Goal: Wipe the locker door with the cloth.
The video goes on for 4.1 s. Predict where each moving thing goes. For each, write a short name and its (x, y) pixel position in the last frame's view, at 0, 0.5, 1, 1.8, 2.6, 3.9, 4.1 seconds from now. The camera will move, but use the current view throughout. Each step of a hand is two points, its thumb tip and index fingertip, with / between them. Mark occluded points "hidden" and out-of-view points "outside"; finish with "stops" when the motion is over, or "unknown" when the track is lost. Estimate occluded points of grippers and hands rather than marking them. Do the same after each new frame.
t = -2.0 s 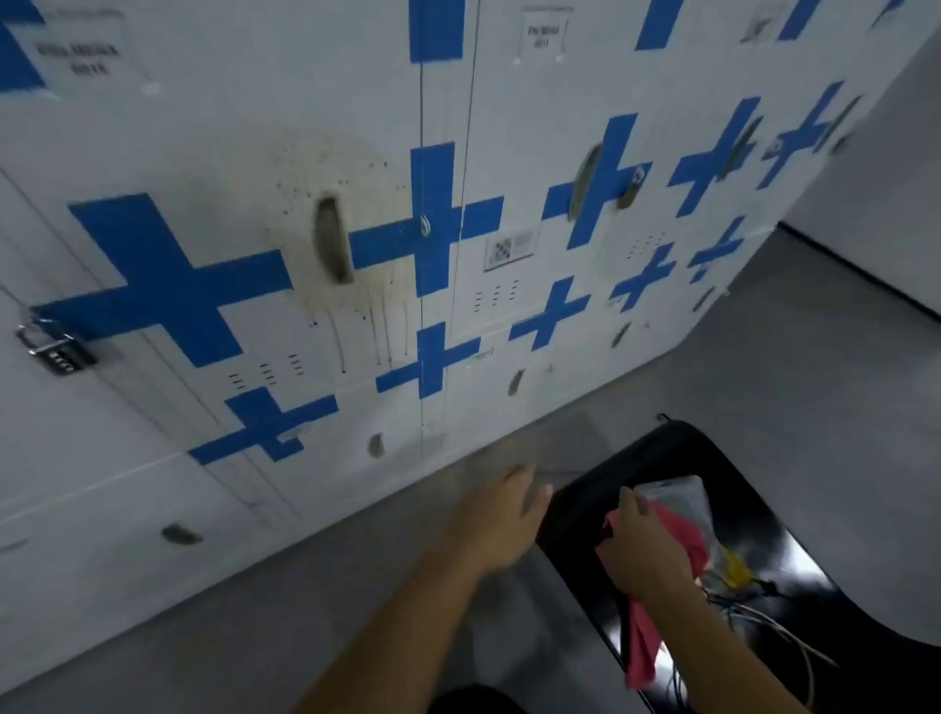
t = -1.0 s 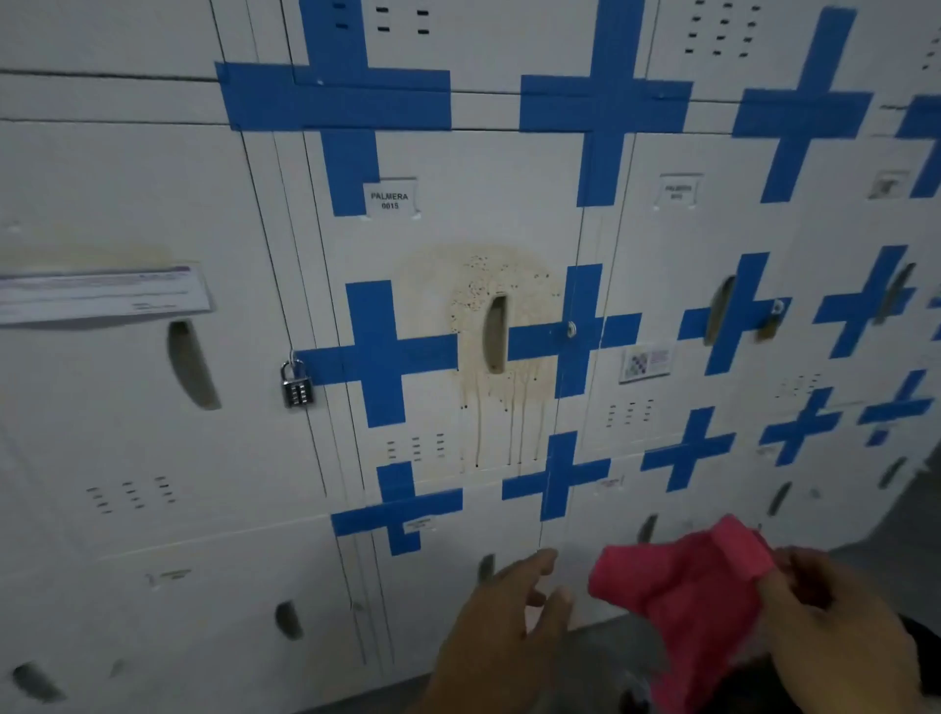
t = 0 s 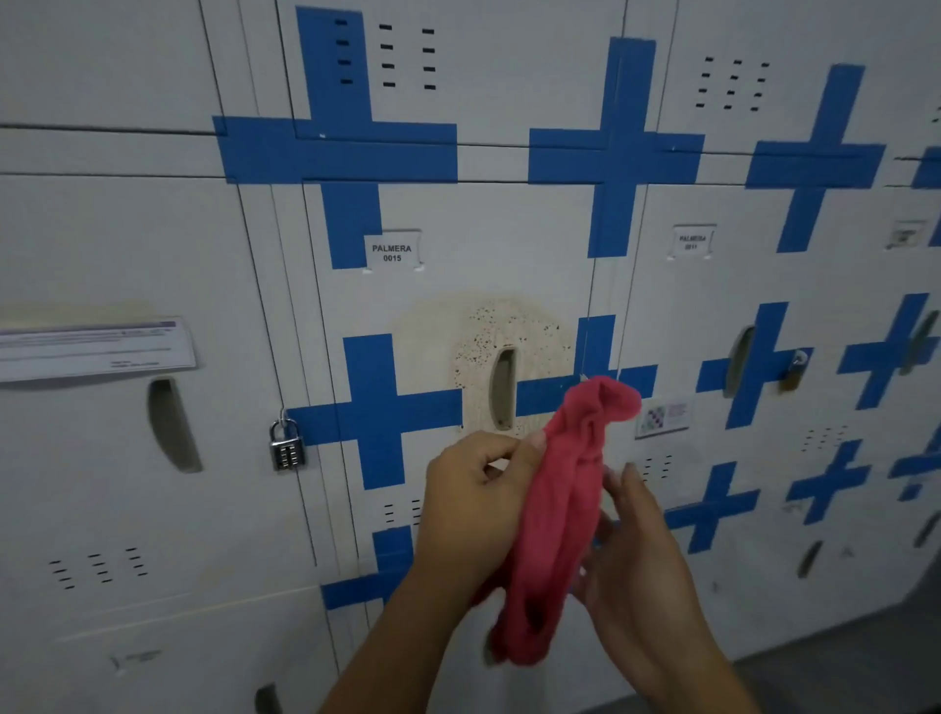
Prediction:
pink cloth: (559, 515) (519, 501) (555, 399) (421, 292) (489, 300) (470, 343) (476, 307)
left hand: (539, 434)/(549, 451) (494, 408)/(490, 407) (417, 337)/(405, 277) (390, 337)/(371, 270) (405, 337)/(384, 273) (410, 339)/(384, 273) (413, 351)/(390, 286)
right hand: (614, 468)/(561, 466) (547, 449)/(519, 460) (584, 353)/(571, 339) (418, 348)/(409, 305) (474, 352)/(478, 313) (457, 387)/(457, 356) (453, 354)/(459, 321)

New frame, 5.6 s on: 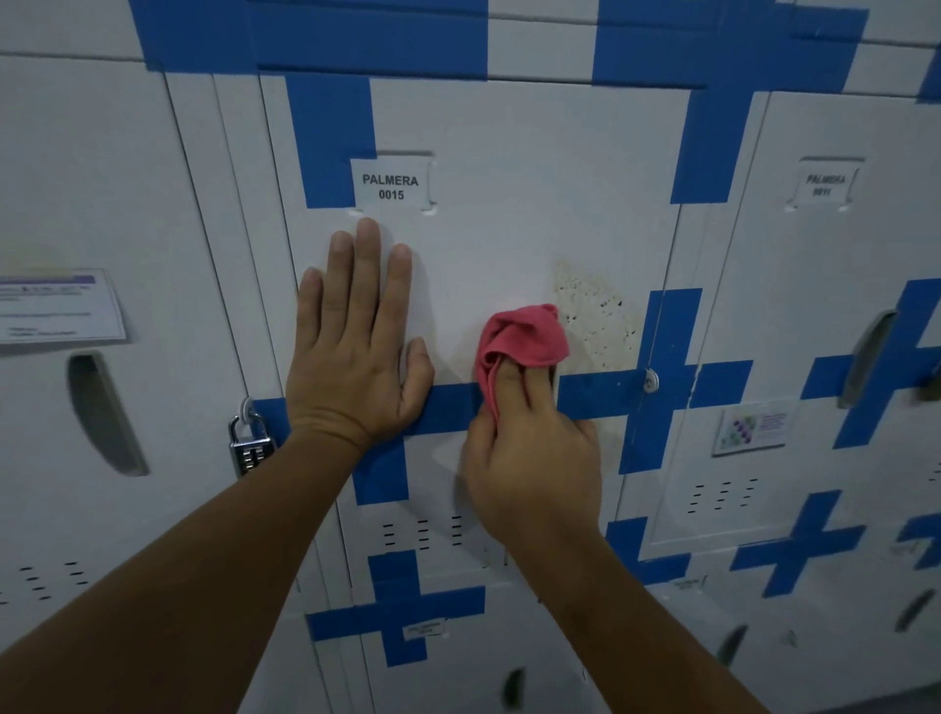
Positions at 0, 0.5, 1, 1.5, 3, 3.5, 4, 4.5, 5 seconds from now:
pink cloth: (520, 340) (480, 370) (472, 368) (494, 381) (508, 320) (497, 353) (496, 394) (494, 395) (499, 338)
right hand: (485, 408)/(501, 362) (456, 438)/(464, 393) (458, 436)/(459, 381) (458, 449)/(480, 395) (431, 337)/(492, 298) (441, 390)/(472, 339) (442, 444)/(468, 411) (445, 444)/(470, 400) (451, 392)/(478, 340)

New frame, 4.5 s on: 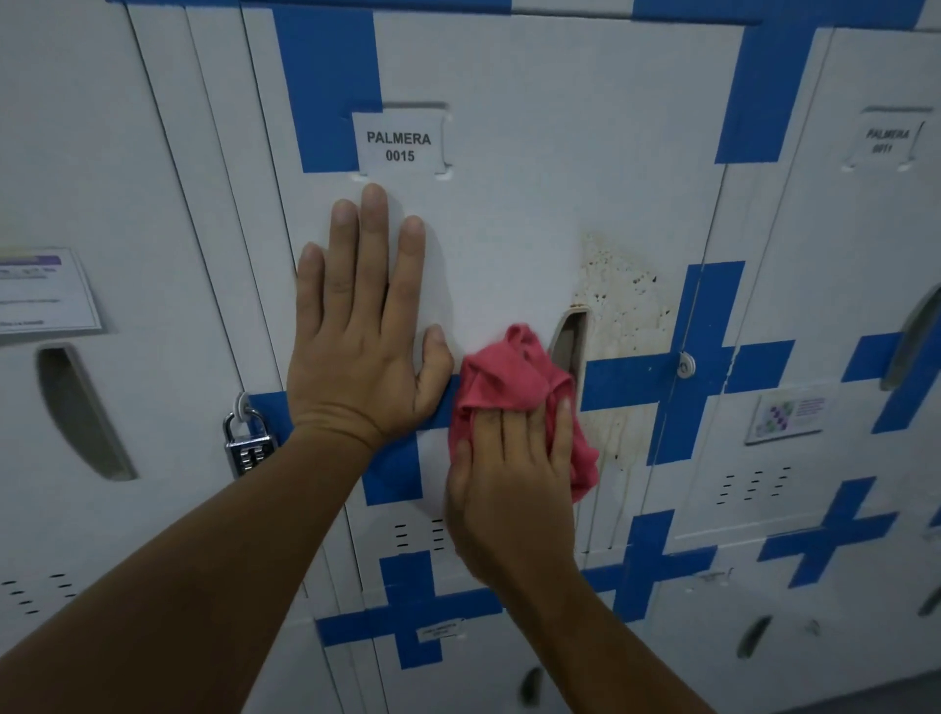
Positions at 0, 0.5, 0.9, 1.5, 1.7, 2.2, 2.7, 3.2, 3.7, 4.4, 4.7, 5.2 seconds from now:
pink cloth: (515, 383) (522, 320) (527, 307) (512, 338) (514, 420) (548, 455) (581, 462) (591, 459) (572, 492) (596, 544) (535, 549) (550, 570)
left hand: (433, 312)/(396, 206) (435, 311)/(396, 206) (439, 312)/(397, 206) (444, 308)/(403, 208) (477, 370)/(483, 281) (484, 384)/(487, 294) stops
right hand: (462, 437)/(487, 389) (470, 381)/(497, 323) (471, 367)/(498, 305) (439, 408)/(470, 329) (445, 486)/(468, 427) (500, 519)/(529, 478) (502, 463)/(549, 432) (507, 471)/(555, 431) (496, 513)/(521, 470) (554, 498)/(583, 511) (517, 489)/(550, 524) (576, 497)/(556, 520)

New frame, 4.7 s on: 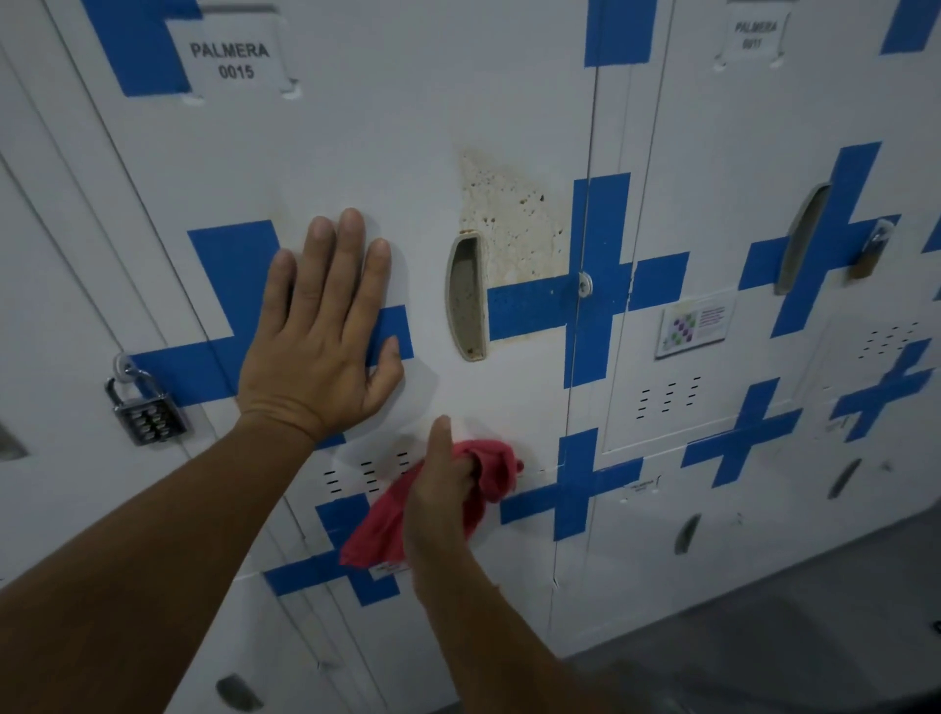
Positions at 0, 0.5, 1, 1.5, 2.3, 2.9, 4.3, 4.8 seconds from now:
pink cloth: (468, 478) (482, 495) (470, 410) (433, 415) (452, 259) (451, 252) (464, 150) (488, 159)
left hand: (389, 324)/(368, 229) (389, 322)/(370, 228) (389, 325)/(369, 228) (393, 326)/(372, 232) (398, 326)/(370, 230) (392, 327)/(370, 232) (392, 330)/(368, 234) (382, 255)/(326, 139)
right hand: (443, 424)/(484, 455) (499, 425)/(489, 450) (372, 426)/(436, 384) (321, 463)/(362, 418) (348, 317)/(398, 239) (355, 301)/(401, 232) (370, 200)/(416, 136) (396, 208)/(439, 159)

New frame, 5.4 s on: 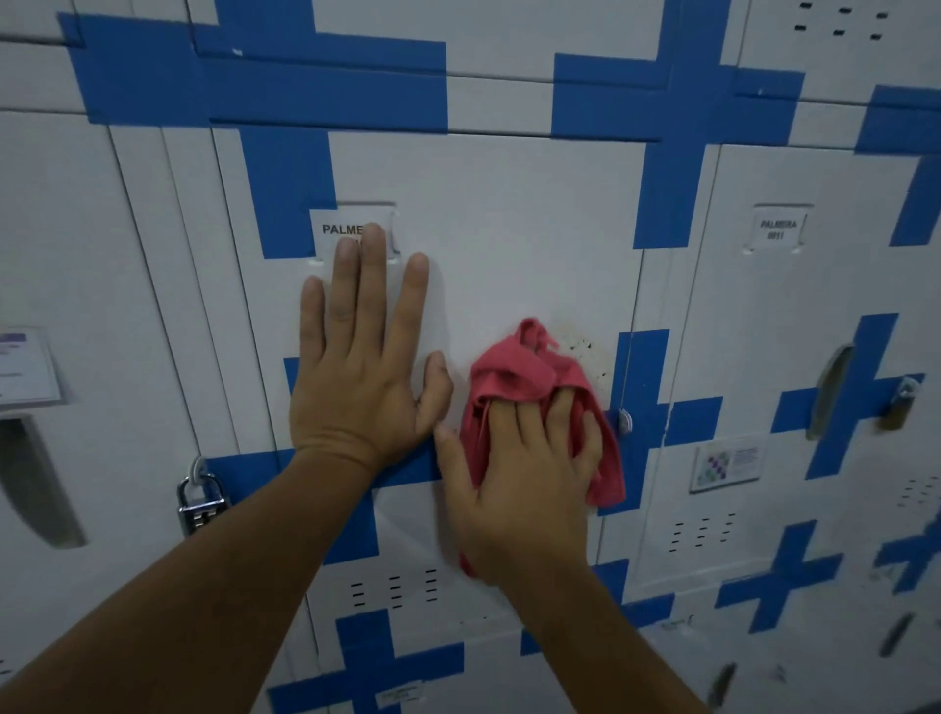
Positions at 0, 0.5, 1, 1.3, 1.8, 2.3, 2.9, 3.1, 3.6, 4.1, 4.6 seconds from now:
pink cloth: (532, 383) (545, 380) (537, 386) (542, 325) (544, 329) (542, 328) (564, 325) (576, 338) (556, 345) (540, 358) (544, 385)
right hand: (445, 419)/(484, 366) (456, 420)/(492, 365) (450, 429)/(487, 366) (456, 357)/(490, 308) (457, 356)/(493, 310) (457, 361)/(486, 312) (491, 358)/(530, 310) (482, 364)/(519, 319) (458, 372)/(501, 316) (441, 390)/(499, 316) (444, 433)/(512, 344)

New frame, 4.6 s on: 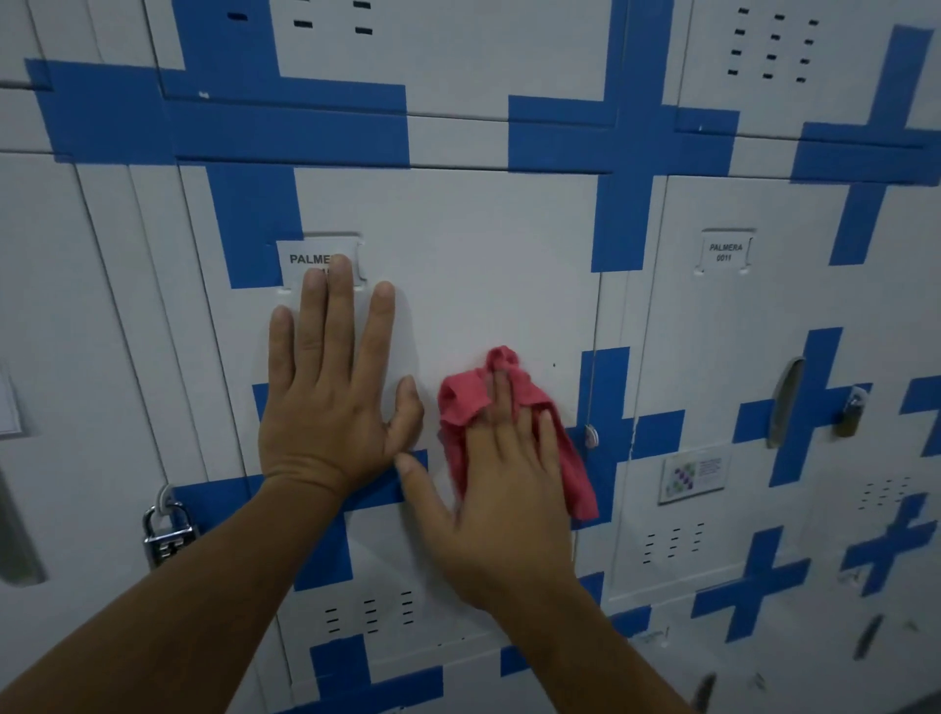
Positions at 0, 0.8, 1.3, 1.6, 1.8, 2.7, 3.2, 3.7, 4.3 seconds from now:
pink cloth: (507, 405) (557, 454) (557, 481) (556, 506) (528, 513) (547, 528) (531, 522) (524, 498) (528, 526)
right hand: (410, 454)/(478, 365) (473, 436)/(555, 363) (486, 411)/(571, 345) (437, 501)/(526, 415) (443, 472)/(536, 401) (441, 518)/(533, 465) (481, 455)/(563, 409) (471, 417)/(547, 364) (476, 462)/(557, 406)

